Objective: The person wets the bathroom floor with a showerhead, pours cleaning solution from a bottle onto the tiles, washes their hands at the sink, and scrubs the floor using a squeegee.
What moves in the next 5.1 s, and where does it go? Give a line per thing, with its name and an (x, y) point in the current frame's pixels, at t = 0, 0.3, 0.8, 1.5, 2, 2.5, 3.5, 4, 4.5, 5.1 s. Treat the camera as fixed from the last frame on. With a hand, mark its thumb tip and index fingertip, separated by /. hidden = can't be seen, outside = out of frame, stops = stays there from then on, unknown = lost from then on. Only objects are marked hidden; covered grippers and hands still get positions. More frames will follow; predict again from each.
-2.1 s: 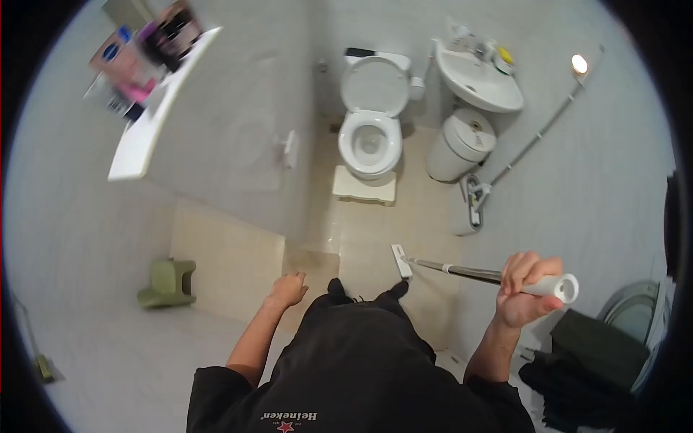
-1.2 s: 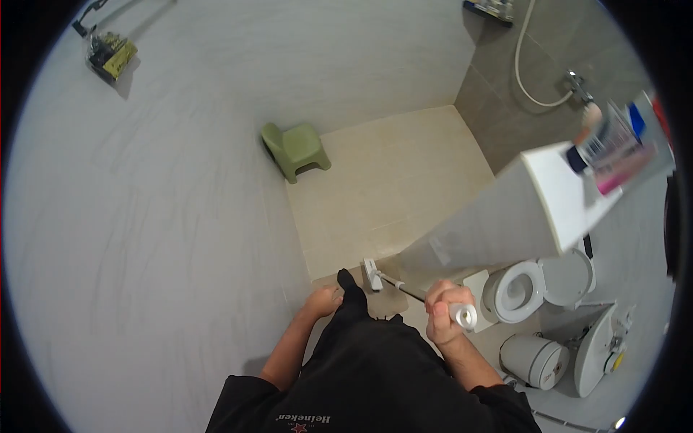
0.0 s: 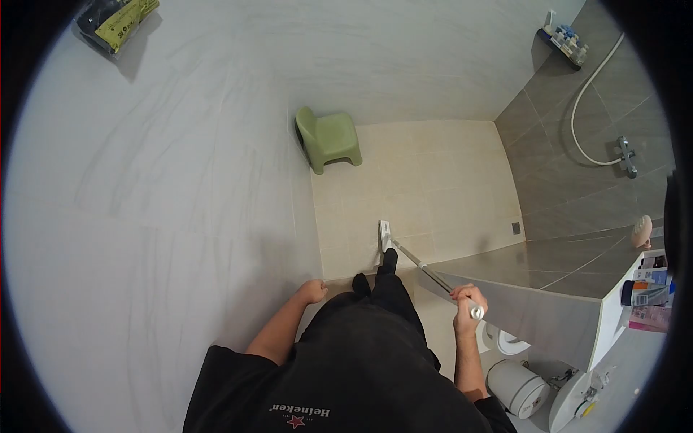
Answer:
long-handled white squeegee brush: (427, 272) (427, 260) (404, 262) (401, 268) (391, 251) (411, 237) (465, 124) (449, 138) (457, 111) (448, 60)
left hand: (326, 290)/(323, 288) (323, 288)/(319, 285) (317, 287)/(314, 282) (315, 284)/(311, 280) (317, 279)/(313, 275) (314, 276)/(310, 275) (337, 185)/(333, 188) (370, 116)/(368, 119) (379, 123)/(378, 126) (366, 115)/(362, 118)
right hand: (462, 292)/(460, 297) (472, 273)/(469, 277) (437, 276)/(435, 281) (424, 291)/(421, 293) (398, 258)/(397, 255) (440, 239)/(440, 237) (497, 138)/(495, 140) (467, 164)/(478, 168) (483, 125)/(489, 124) (444, 57)/(446, 68)

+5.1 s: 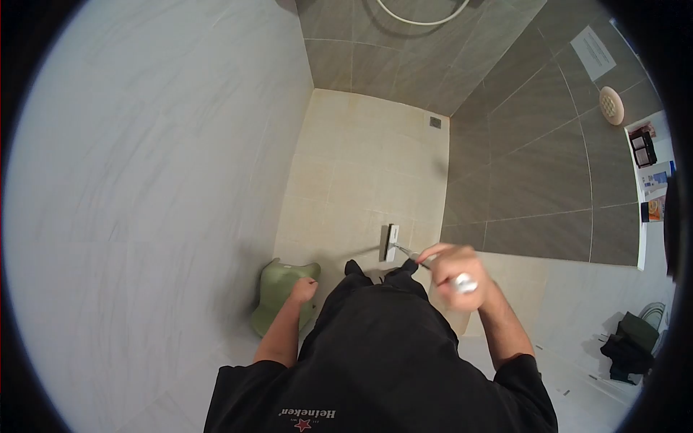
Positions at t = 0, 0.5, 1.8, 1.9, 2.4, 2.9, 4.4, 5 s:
long-handled white squeegee brush: (416, 257) (408, 224) (430, 255) (430, 255) (429, 253) (426, 259) (467, 246) (458, 257)
left hand: (316, 284)/(314, 286) (325, 276)/(323, 275) (315, 272)/(311, 274) (314, 273)/(310, 275) (339, 304)/(335, 301) (319, 273)/(314, 272) (355, 219)/(344, 220) (360, 190)/(362, 195)
right hand: (440, 291)/(449, 287) (436, 294)/(428, 289) (464, 333)/(468, 320) (463, 334)/(468, 322) (457, 310)/(459, 307) (456, 325)/(458, 322) (557, 322)/(564, 315) (549, 326)/(553, 319)

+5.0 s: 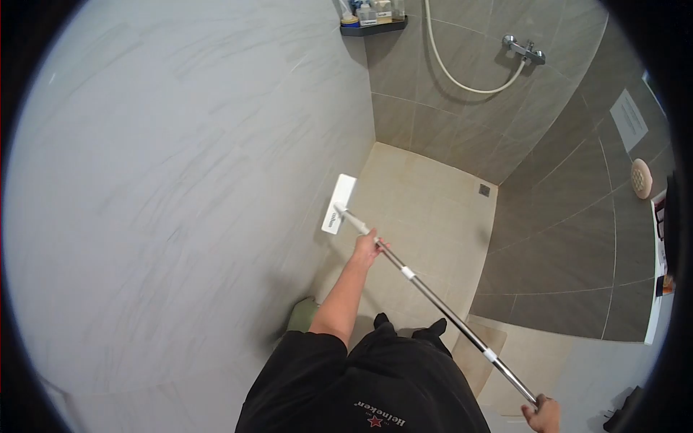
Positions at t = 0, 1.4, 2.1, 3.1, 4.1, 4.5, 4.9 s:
long-handled white squeegee brush: (444, 309) (431, 312) (439, 318) (459, 328) (455, 326) (452, 325) (456, 316)
left hand: (374, 229)/(377, 235) (342, 164)/(355, 169) (339, 164)/(370, 166) (376, 187)/(369, 173) (363, 177)/(357, 172) (357, 183)/(353, 179) (350, 192)/(337, 181)
right hand: (527, 405)/(535, 400) (443, 356)/(455, 358) (443, 348)/(447, 352) (470, 355)/(463, 370) (466, 350)/(460, 368) (462, 351)/(457, 368) (464, 346)/(470, 357)

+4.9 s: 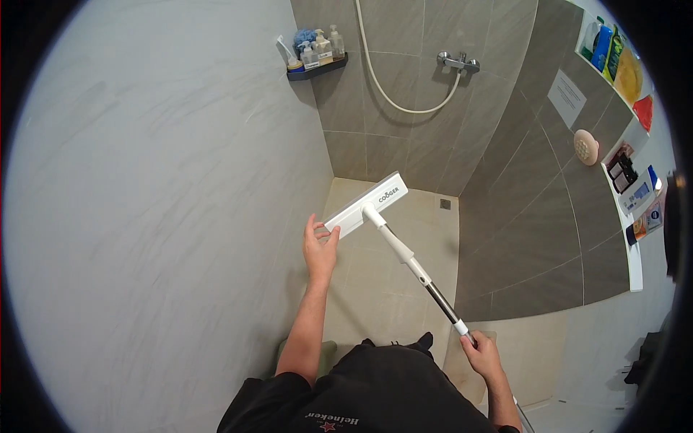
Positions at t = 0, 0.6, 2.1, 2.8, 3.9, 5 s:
long-handled white squeegee brush: (450, 314) (445, 317) (406, 295) (291, 260) (278, 287) hidden
left hand: (336, 228)/(322, 220) (333, 235)/(328, 233) (469, 306)/(467, 281) (269, 242)/(277, 255) (241, 273)/(236, 284) unknown
right hand: (464, 339)/(472, 347) (459, 341)/(463, 348) (378, 297)/(380, 294) (437, 274)/(433, 272) (445, 225)/(443, 225) unknown

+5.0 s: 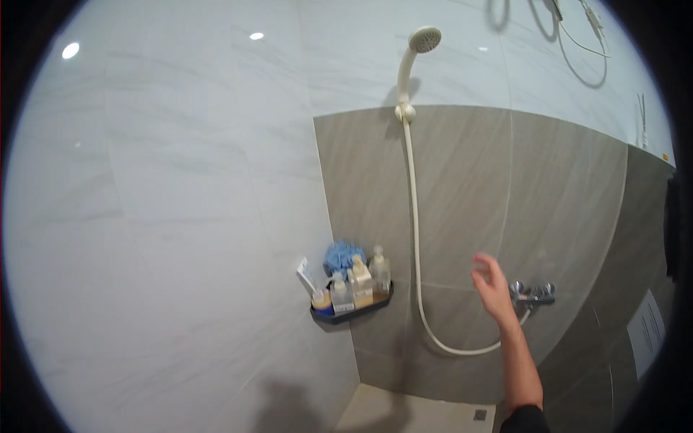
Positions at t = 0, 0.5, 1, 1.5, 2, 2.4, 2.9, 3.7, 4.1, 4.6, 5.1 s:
white handheld showerhead: (415, 51) (416, 132) (405, 263) (380, 379) (425, 388) (448, 375) (458, 369) (473, 365) (495, 382) outside outside

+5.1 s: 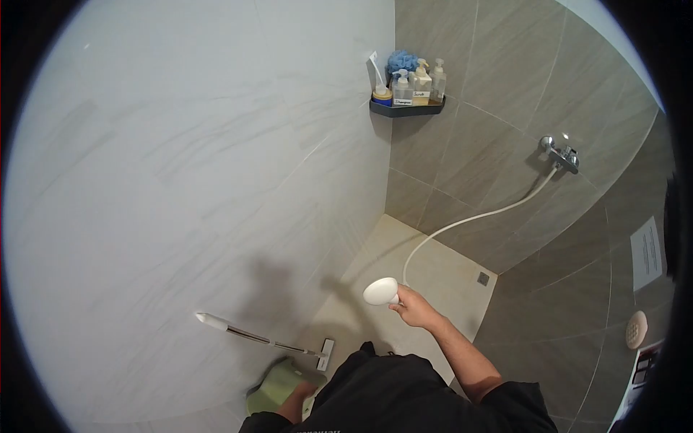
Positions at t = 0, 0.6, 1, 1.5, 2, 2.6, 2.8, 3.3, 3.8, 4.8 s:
white handheld showerhead: (387, 293) (444, 375) (431, 399) (480, 397) outside outside outside (521, 424) (542, 420) (528, 373)
left hand: (317, 391)/(313, 388) (337, 390)/(332, 390) (349, 404)/(342, 402) (342, 416)/(336, 413) (359, 400)/(354, 398) (357, 403)/(350, 404) (355, 402)/(348, 403) (349, 404)/(344, 404) (352, 401)/(345, 404) (343, 407)/(338, 405)
right hand: (392, 304)/(388, 287) (446, 386)/(447, 376) (437, 404)/(439, 398) (465, 404)/(471, 400) (477, 431)/(484, 429) outside (484, 431)/(490, 429) (507, 420)/(514, 419) (530, 415)/(535, 414) (510, 379)/(516, 375)

